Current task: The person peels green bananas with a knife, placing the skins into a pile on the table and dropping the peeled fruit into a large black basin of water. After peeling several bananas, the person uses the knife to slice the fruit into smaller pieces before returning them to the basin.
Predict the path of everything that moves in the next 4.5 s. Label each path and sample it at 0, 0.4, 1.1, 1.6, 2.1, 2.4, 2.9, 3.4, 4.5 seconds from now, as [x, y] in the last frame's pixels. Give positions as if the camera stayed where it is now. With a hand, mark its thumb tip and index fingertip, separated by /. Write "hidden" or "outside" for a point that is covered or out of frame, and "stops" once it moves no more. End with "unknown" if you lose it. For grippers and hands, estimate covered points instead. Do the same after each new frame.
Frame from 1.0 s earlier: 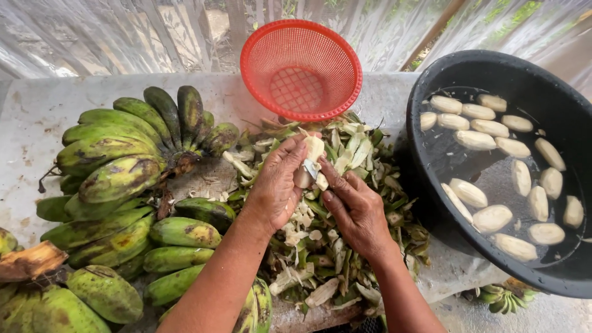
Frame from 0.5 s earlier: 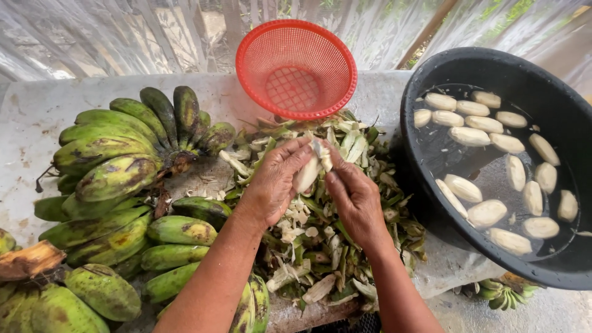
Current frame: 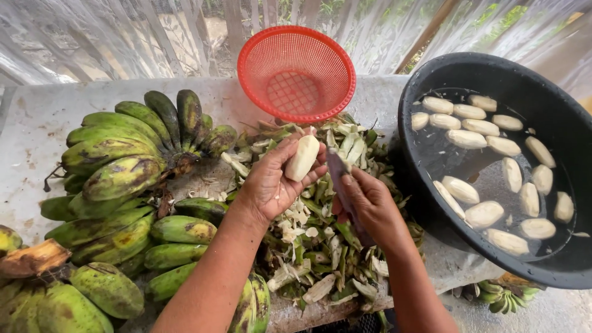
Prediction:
peeled banana: [302, 158] [306, 159] [299, 160] [300, 162] [298, 163] [299, 163] [303, 165] [301, 164] [442, 142]
metal knife: [346, 190] [319, 179] [323, 172] [319, 181] [319, 174] [315, 182] [333, 168] [324, 182] [412, 190]
left hand: [294, 139]/[312, 131] [296, 143]/[310, 134] [288, 138]/[307, 136] [292, 140]/[308, 139] [290, 142]/[302, 137] [290, 141]/[304, 140] [296, 144]/[311, 132] [291, 138]/[311, 133] [310, 141]/[309, 151]
right hand: [345, 178]/[335, 187] [316, 185]/[321, 194] [323, 175]/[320, 191] [322, 180]/[319, 196] [322, 182]/[316, 184] [313, 188]/[310, 187] [334, 171]/[326, 184] [325, 185]/[317, 194] [452, 154]/[424, 144]

